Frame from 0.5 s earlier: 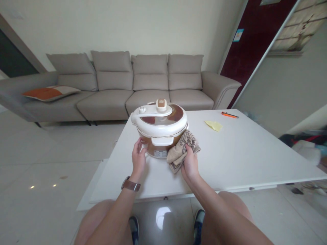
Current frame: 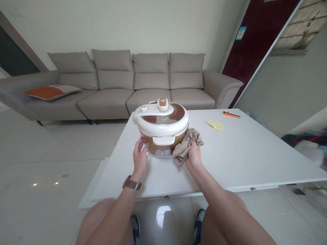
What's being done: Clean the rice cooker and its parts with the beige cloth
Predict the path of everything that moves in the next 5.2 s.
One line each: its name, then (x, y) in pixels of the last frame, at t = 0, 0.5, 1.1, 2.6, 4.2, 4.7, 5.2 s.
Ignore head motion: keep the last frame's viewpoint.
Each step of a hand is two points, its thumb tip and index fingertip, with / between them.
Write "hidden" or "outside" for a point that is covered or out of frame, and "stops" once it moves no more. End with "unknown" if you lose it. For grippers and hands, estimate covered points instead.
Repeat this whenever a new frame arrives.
beige patterned cloth: (187, 146) (190, 138) (194, 131) (170, 135) (180, 169) (174, 162) (141, 152)

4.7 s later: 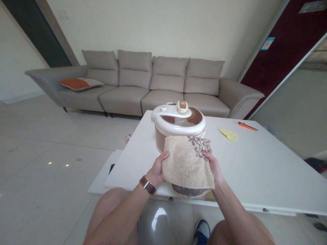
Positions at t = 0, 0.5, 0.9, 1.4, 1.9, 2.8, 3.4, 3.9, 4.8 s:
beige patterned cloth: (188, 165) (156, 149) (127, 132) (151, 130) (154, 123) (152, 111) (148, 104) (158, 110) (153, 138)
left hand: (169, 155)/(180, 157) (143, 141)/(151, 138) (127, 137)/(128, 130) (159, 138)/(155, 133) (157, 136)/(156, 128) (146, 117)/(146, 109) (151, 114)/(149, 104) (157, 122)/(158, 110) (159, 146)/(156, 139)
right hand: (200, 152)/(192, 150) (203, 151)/(191, 151) (200, 150)/(194, 152) (192, 152)/(189, 154) (194, 152)/(192, 156) (179, 162)/(179, 167) (177, 165)/(178, 169) (175, 168)/(176, 171) (180, 162)/(180, 166)

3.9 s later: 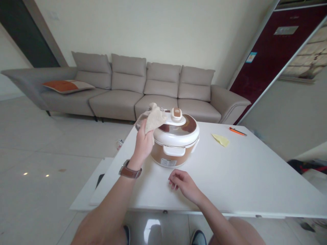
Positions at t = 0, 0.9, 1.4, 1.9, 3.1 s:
beige patterned cloth: (152, 118) (147, 146) (154, 149) hidden (156, 164)
left hand: (151, 130)/(151, 118) (153, 155)/(149, 147) (161, 161)/(157, 152) unknown
right hand: (170, 179)/(170, 182) (175, 172)/(175, 177) (176, 173)/(176, 178) (177, 173)/(177, 178) (203, 157)/(202, 161)

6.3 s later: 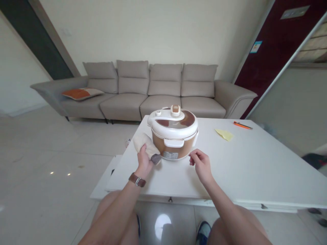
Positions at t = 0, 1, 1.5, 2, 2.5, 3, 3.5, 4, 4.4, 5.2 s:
beige patterned cloth: (146, 147) (169, 123) (143, 108) (163, 110) (181, 111) (181, 117) (176, 128) (186, 140) (178, 155) (128, 146)
left hand: (147, 144)/(148, 142) (190, 132)/(195, 127) (142, 107)/(140, 98) (170, 113)/(170, 106) (187, 115)/(192, 109) (180, 129)/(191, 124) (172, 144)/(185, 136) (192, 162)/(193, 155) (178, 170)/(181, 168) (128, 144)/(129, 141)
right hand: (191, 153)/(190, 158) (195, 148)/(194, 152) (203, 151)/(201, 155) (200, 150)/(198, 153) (200, 151)/(199, 155) (205, 149)/(203, 152) (207, 148)/(205, 151) (222, 147)/(219, 149) (220, 147)/(218, 149) (211, 146)/(209, 149)

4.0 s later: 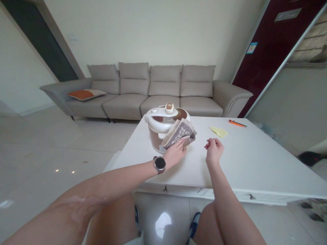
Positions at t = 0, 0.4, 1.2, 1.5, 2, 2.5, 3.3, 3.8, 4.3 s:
beige patterned cloth: (178, 135) (172, 149) (127, 140) (146, 134) (146, 133) (147, 138) (148, 139) (154, 143) (153, 143)
left hand: (183, 154)/(185, 148) (171, 161)/(175, 160) (127, 138)/(127, 136) (149, 136)/(149, 132) (151, 136)/(148, 131) (153, 142)/(151, 135) (155, 144)/(153, 137) (161, 149)/(160, 140) (159, 148)/(159, 140)
right hand: (209, 140)/(207, 141) (207, 140)/(206, 142) (200, 139)/(198, 141) (199, 140)/(197, 142) (194, 142)/(193, 145) (174, 139)/(170, 144) (169, 135)/(173, 142) (177, 136)/(180, 142) (179, 138)/(180, 144)

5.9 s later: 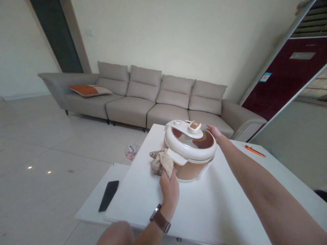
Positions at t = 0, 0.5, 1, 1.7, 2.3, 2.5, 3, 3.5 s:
beige patterned cloth: (162, 162) (163, 153) (166, 158) (158, 159) (161, 162) (161, 161) (162, 162) (165, 162)
white and brown rice cooker: (190, 150) (197, 155) (204, 165) stops
left hand: (174, 166)/(171, 162) (172, 156)/(171, 149) (169, 156)/(169, 151) (158, 155)/(157, 151) (161, 158)/(160, 154) (162, 158)/(161, 154) (163, 158)/(162, 153) (166, 159)/(167, 154)
right hand: (205, 125)/(198, 130) (224, 138)/(218, 141) (254, 156)/(250, 156) (206, 139)/(211, 137) (203, 135)/(208, 138) (204, 136)/(210, 140) (204, 136)/(210, 138) (202, 132)/(210, 136)

